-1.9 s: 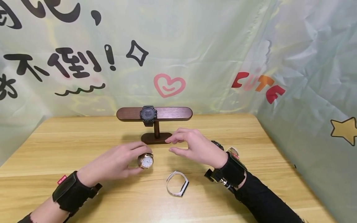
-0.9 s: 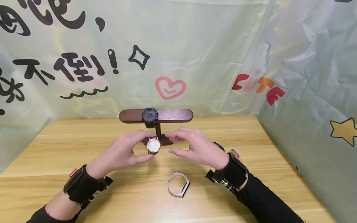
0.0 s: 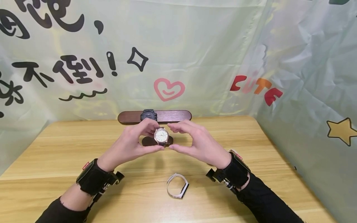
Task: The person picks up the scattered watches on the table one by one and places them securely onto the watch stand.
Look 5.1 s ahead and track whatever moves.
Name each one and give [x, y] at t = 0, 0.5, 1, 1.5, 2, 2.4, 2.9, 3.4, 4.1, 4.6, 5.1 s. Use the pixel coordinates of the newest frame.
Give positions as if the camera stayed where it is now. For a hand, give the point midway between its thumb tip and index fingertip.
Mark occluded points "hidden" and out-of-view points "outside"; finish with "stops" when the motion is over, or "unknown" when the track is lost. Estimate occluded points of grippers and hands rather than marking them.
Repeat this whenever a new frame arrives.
rose gold watch with white dial: [161, 136] [166, 136] [168, 136] [168, 139] [169, 139] [172, 135] [177, 130] [184, 124] [193, 117] [196, 115] [196, 116]
left hand: [163, 140] [167, 140] [169, 141] [169, 143] [170, 142] [163, 134] [146, 121] [135, 118] [132, 120] stops
right hand: [172, 139] [173, 139] [173, 138] [172, 141] [172, 141] [176, 137] [181, 133] [187, 127] [197, 119] [200, 117] [199, 117]

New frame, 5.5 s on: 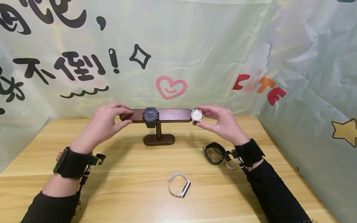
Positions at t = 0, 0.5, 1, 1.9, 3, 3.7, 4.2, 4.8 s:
rose gold watch with white dial: [196, 115] [195, 115] [191, 114] [187, 114] [175, 114] [168, 114] [166, 114] [165, 114]
right hand: [200, 117] [199, 117] [196, 116] [191, 115] [179, 116] [171, 116] stops

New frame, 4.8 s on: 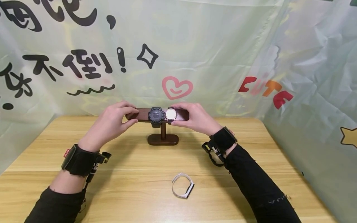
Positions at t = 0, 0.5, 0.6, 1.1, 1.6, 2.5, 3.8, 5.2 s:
left hand: [140, 117] [140, 117] [140, 117] [140, 117] [140, 117] [142, 118] [153, 128] [155, 131]
right hand: [174, 117] [174, 116] [174, 116] [187, 115] [202, 119] [223, 148] [221, 153] [215, 152]

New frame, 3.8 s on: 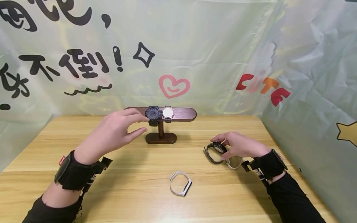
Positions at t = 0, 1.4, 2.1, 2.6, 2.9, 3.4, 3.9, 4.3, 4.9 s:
chunky black round sports watch: [215, 153] [210, 149] [201, 148] [196, 146] [193, 147] [188, 147] [184, 147] [180, 145] [176, 139]
left hand: [150, 127] [152, 130] [159, 136] [167, 139] [171, 144] [176, 145] [177, 148] [178, 147] [174, 141]
right hand: [218, 151] [213, 150] [206, 150] [201, 148] [197, 149] [192, 149] [188, 149] [183, 147] [184, 139]

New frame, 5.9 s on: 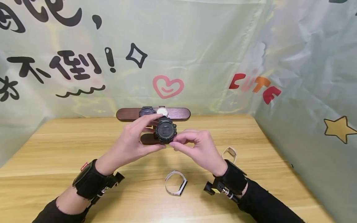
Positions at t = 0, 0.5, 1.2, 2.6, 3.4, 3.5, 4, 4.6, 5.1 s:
chunky black round sports watch: [165, 131] [164, 131] [163, 132] [115, 114] [105, 115] [105, 115] [109, 115] [116, 115] [121, 115]
left hand: [166, 132] [165, 133] [166, 135] [117, 116] [108, 117] [108, 117] [112, 117] [119, 118] [124, 118]
right hand: [174, 146] [173, 146] [171, 147] [191, 117] stops

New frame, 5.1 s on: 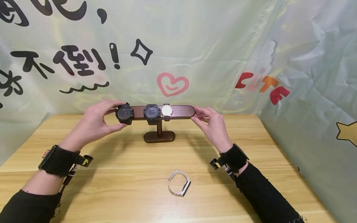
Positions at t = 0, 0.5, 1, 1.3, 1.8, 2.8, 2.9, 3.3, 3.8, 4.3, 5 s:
chunky black round sports watch: [125, 113] [130, 114] [135, 114] stops
left hand: [128, 116] [134, 116] [137, 116] [137, 116] [138, 116] [139, 116] [139, 115] [138, 115] [138, 115] [145, 119] [162, 138]
right hand: [196, 114] [196, 114] [196, 114] [196, 114] [196, 114] [201, 120] [202, 121] [208, 124] [218, 133] [231, 139] [238, 149]

